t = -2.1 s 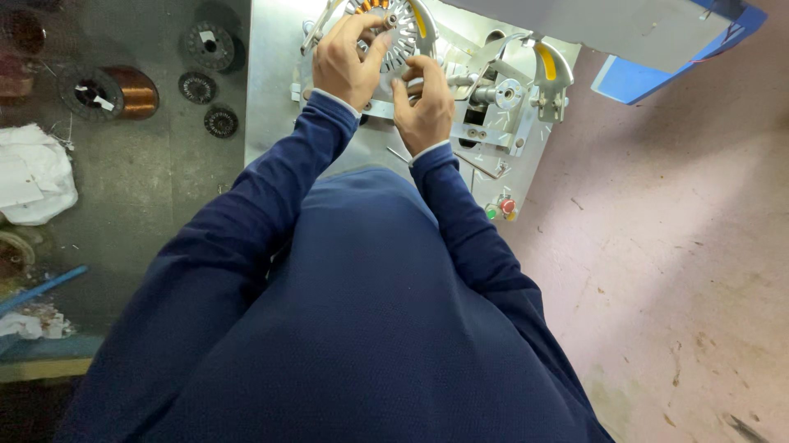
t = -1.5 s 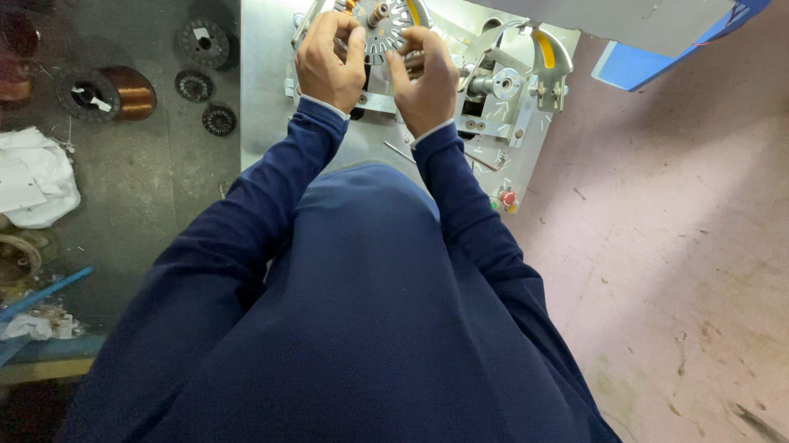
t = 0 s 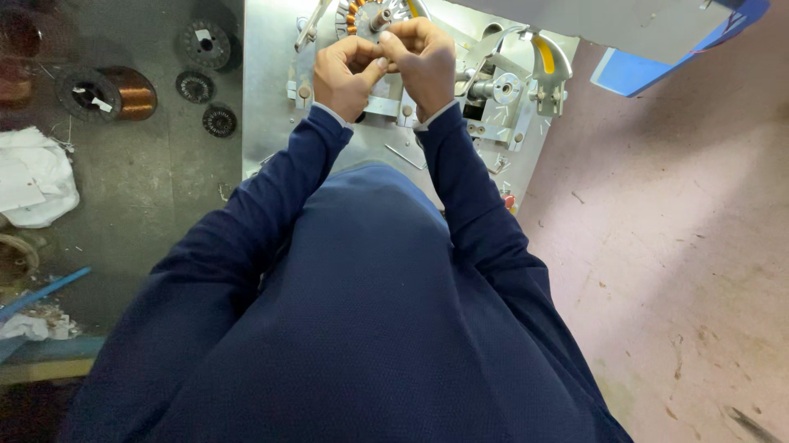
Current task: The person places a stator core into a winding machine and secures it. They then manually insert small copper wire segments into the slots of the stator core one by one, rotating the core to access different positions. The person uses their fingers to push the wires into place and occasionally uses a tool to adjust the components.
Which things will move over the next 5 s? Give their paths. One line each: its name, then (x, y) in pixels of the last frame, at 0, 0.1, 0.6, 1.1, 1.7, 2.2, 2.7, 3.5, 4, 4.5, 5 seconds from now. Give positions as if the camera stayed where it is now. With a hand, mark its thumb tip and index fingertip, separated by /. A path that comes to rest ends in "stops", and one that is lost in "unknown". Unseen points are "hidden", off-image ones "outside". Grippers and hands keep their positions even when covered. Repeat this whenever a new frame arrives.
thin copper wire: (385, 59) (391, 63) (368, 66) (388, 75) (409, 139) (415, 131) (409, 154) (412, 145) (388, 127) (395, 134) (402, 140)
left hand: (383, 60)/(382, 58) (384, 63)/(382, 60) (359, 47)/(382, 37) (382, 57)/(393, 52) (406, 201)/(418, 211) (420, 216)/(433, 224) (404, 278)/(419, 292) (392, 285)/(407, 296) (351, 99)/(341, 59) (393, 54)/outside (392, 50)/outside
right hand: (388, 36)/(392, 30) (395, 34)/(393, 33) (376, 65)/(377, 64) (393, 88)/(385, 84) (419, 36)/(386, 44) outside/(392, 6) (410, 14)/(394, 8) (411, 5)/(397, 9) (396, 146)/(386, 138) (417, 164)/(406, 155) (455, 169)/(443, 164)

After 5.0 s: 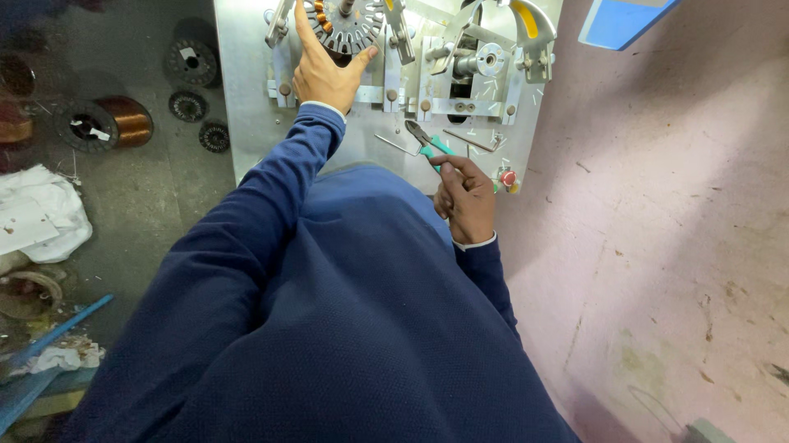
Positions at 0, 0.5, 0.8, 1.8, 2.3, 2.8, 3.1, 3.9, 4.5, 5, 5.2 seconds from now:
slotted stator core with copper coils: (344, 16) outside stops
thin copper wire: (390, 142) (397, 147) (383, 129) (293, 63) (286, 48) (313, 46) (318, 153) (353, 128) (339, 94) (358, 134) (343, 102)
left hand: (371, 53)/(293, 4) (372, 78)/(382, 87) (374, 138)/(379, 145) (171, 210)/(177, 208) (283, 61)/(296, 61) (273, 185)/(281, 189) (269, 158)/(276, 153) (333, 141)/(339, 140) (331, 42)/(342, 38) (344, 168)/(352, 165) (327, 156)/(330, 147)
right hand: (445, 166)/(433, 162) (424, 192)/(418, 188) (399, 139)/(393, 124) (306, 66)/(299, 56) (250, 210)/(243, 206) (332, 80)/(321, 66) (337, 48)/(327, 40) (354, 84)/(346, 64) (341, 149)/(335, 143) (363, 82)/(348, 63) (352, 48)/(341, 41)

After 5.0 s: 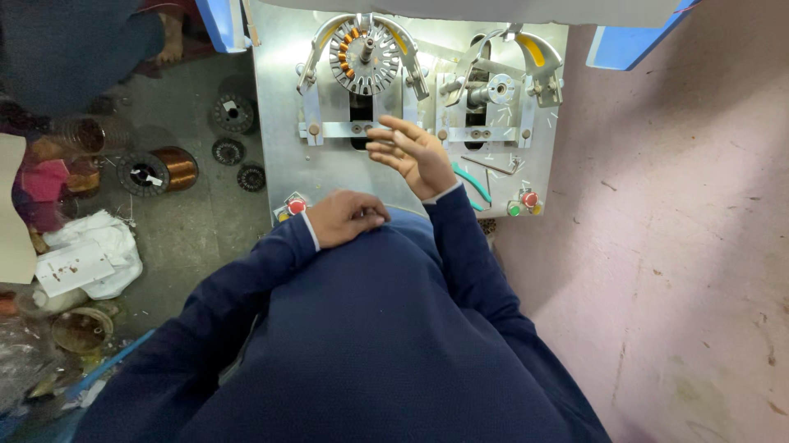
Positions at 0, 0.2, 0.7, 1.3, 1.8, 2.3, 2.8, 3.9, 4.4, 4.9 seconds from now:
thin copper wire: (392, 185) (379, 157) (375, 157) (373, 159) (376, 153) (380, 165) (373, 166) (392, 168) (376, 139) (382, 163)
left hand: (380, 215)/(387, 213) (365, 205)/(367, 196) (374, 86)/(382, 88) (354, 213)/(362, 204) (375, 101)/(384, 93) (359, 212)/(369, 207) (375, 117)/(385, 117) (385, 140)/(397, 139) (367, 165)/(373, 151) (375, 155)/(383, 155)
right hand: (396, 140)/(383, 124) (387, 112)/(377, 106) (392, 204)/(380, 198) (384, 109)/(372, 102) (384, 204)/(373, 195) (393, 120)/(380, 109) (380, 212)/(368, 208) (399, 200)/(388, 190) (382, 140)/(372, 138) (377, 177)/(367, 163)

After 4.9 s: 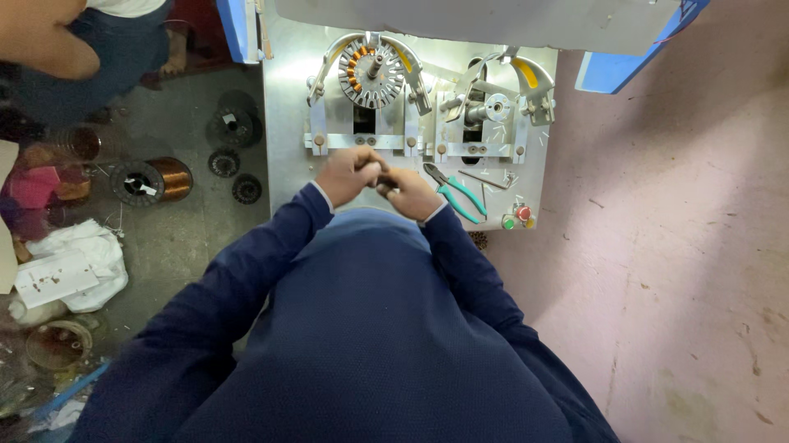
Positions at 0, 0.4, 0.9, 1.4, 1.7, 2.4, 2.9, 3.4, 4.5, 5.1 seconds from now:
thin copper wire: (380, 175) (368, 120) (379, 168) (375, 151) (364, 159) (358, 164) (363, 135) (366, 216) (335, 218) (361, 132)
left hand: (374, 167)/(381, 167) (344, 186)/(349, 177) (378, 153)/(385, 151) (363, 196)/(367, 191) (361, 159)/(364, 137) (341, 202)/(346, 200) (358, 127)/(367, 125) (341, 200)/(346, 203) (248, 295)/(254, 299) (339, 143)/(337, 131)
right hand: (375, 189)/(365, 175) (370, 138)/(361, 133) (377, 194)/(369, 188) (383, 129)/(371, 121) (364, 183)/(355, 176) (382, 132)/(368, 122) (352, 215)/(338, 213) (503, 367)/(425, 394) (369, 117)/(362, 116) (358, 194)/(344, 185)

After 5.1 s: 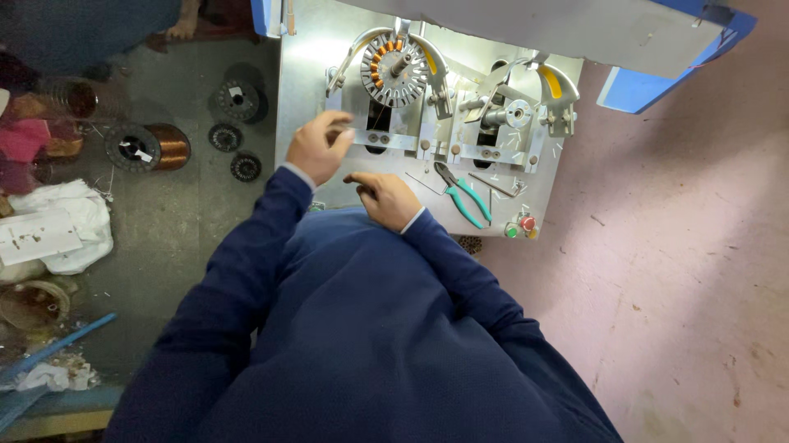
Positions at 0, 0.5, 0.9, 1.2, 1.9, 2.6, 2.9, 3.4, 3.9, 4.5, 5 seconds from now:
thin copper wire: (372, 124) (386, 176) (393, 155) (400, 136) (403, 146) (397, 148) (382, 160) (390, 201) (384, 166) (398, 157) (409, 72)
left hand: (348, 133)/(346, 120) (386, 135)/(386, 137) (382, 189)/(385, 189) (384, 121)/(385, 87) (393, 112)/(380, 53) (398, 126)/(402, 121) (383, 140)/(385, 140) (376, 210)/(377, 208) (367, 188)/(367, 178) (400, 116)/(403, 117) (403, 196)/(404, 192)
right hand: (363, 189)/(350, 178) (401, 214)/(386, 190) (407, 144)/(400, 116) (413, 149)/(405, 140) (414, 162)/(405, 152) (403, 177)/(394, 165) (387, 185)/(378, 175) (395, 135)/(386, 120) (399, 156)/(391, 148) (400, 198)/(392, 187) (426, 64)/(410, 62)

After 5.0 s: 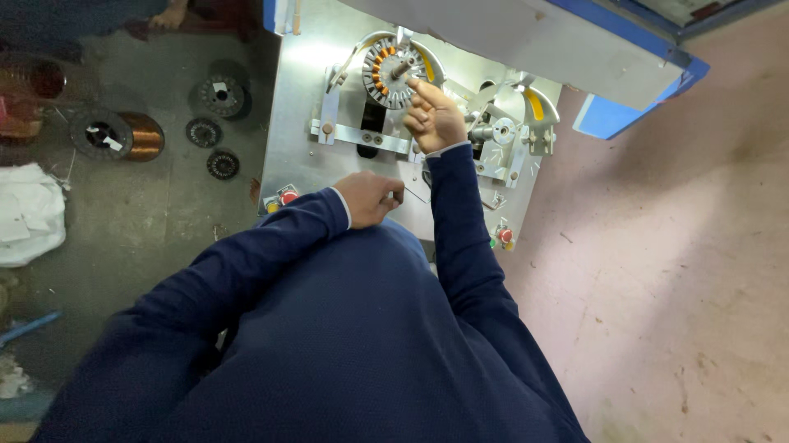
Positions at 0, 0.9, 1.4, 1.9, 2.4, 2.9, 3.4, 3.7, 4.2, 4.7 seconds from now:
slotted stator core with copper coils: (394, 73) (394, 73) (394, 73) (394, 73) (394, 73) (405, 67) (405, 70) (402, 67) (398, 57) (393, 56)
thin copper wire: (407, 89) (417, 68) (421, 63) (417, 68) (418, 79) hidden hidden hidden hidden hidden
left hand: (395, 203)/(395, 200) (394, 202)/(396, 200) (397, 199)/(401, 197) (395, 200)/(400, 198) (381, 208)/(387, 206) (378, 209)/(387, 209) (379, 208)/(387, 208) (381, 202)/(391, 197) (382, 139)/(384, 123) (382, 108)/(388, 54)
right hand: (423, 83)/(408, 80) (426, 74)/(416, 57) (426, 70)/(415, 53) (426, 73)/(416, 59) (420, 98)/(422, 78) (406, 99)/(409, 76) (392, 98)/(399, 74) (385, 93)/(394, 64) (395, 61)/(392, 41) (399, 62)/(389, 38)

